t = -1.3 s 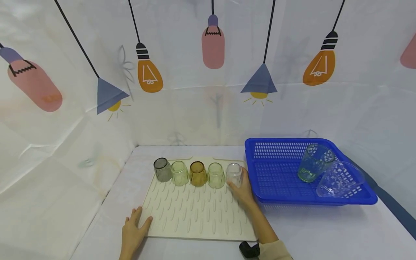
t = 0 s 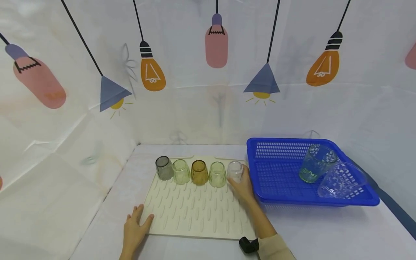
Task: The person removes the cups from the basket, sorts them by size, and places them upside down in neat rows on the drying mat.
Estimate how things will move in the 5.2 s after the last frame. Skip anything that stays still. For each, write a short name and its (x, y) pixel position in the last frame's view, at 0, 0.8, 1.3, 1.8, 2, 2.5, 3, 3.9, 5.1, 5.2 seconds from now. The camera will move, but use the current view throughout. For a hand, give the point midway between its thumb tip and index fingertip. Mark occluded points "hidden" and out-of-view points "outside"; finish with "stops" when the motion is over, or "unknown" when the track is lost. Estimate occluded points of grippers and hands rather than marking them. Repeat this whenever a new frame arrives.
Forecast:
tall clear glass: (341, 181) (341, 181) (341, 181) (341, 181) (341, 181) (341, 181) (341, 181) (340, 181) (329, 174) (325, 172)
right hand: (236, 173) (239, 171) (241, 178) (242, 197) (244, 204) (279, 193) (312, 176) (355, 175) (351, 164) (345, 162)

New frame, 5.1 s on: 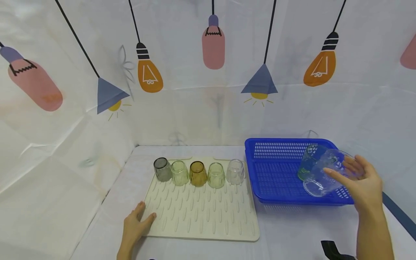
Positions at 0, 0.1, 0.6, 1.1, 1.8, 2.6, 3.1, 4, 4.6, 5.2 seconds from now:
tall clear glass: (327, 173) (323, 172) (296, 166) (269, 166) (240, 170) (229, 172) (224, 172) (218, 172) (224, 177) (229, 179)
left hand: (146, 212) (147, 210) (162, 195) (193, 181) (227, 168) (229, 169) (228, 169) (198, 169) (204, 176) (199, 184)
right hand: (349, 164) (343, 161) (312, 155) (276, 156) (243, 165) (230, 170) (226, 173) (244, 176) (239, 176) (241, 171)

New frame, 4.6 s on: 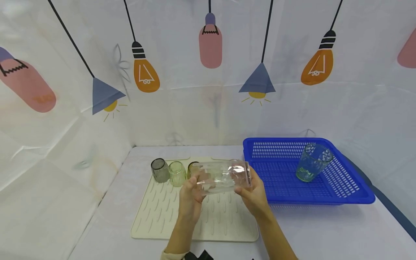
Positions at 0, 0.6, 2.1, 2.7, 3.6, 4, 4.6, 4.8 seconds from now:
tall clear glass: (222, 178) (227, 179) (187, 189) (180, 192) stops
left hand: (202, 177) (197, 185) (140, 216) stops
right hand: (237, 176) (240, 171) (182, 184) (173, 188) (194, 191) (228, 183) (308, 158) (320, 152)

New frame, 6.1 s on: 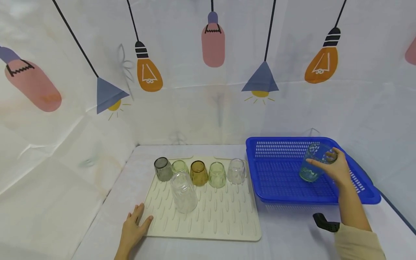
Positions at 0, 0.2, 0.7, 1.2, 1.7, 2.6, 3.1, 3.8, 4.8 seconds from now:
tall green glass: (317, 162) (316, 164) (310, 164) (301, 167) (286, 170) (245, 190) (238, 193) (231, 192) (220, 186)
left hand: (144, 214) (144, 214) (143, 214) (141, 209) (153, 198) (212, 192) (230, 188) (232, 188) (211, 183)
right hand: (329, 155) (327, 156) (321, 155) (311, 158) (295, 162) (249, 185) (239, 190) (232, 192) (244, 193)

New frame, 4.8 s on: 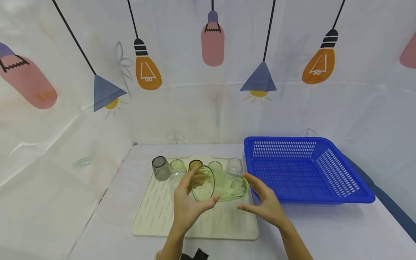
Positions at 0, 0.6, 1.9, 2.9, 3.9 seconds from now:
tall green glass: (220, 185) (230, 185) (224, 187) (205, 196) (205, 197)
left hand: (210, 182) (205, 182) (145, 216) stops
right hand: (243, 192) (246, 186) (231, 181) (202, 190) (202, 190)

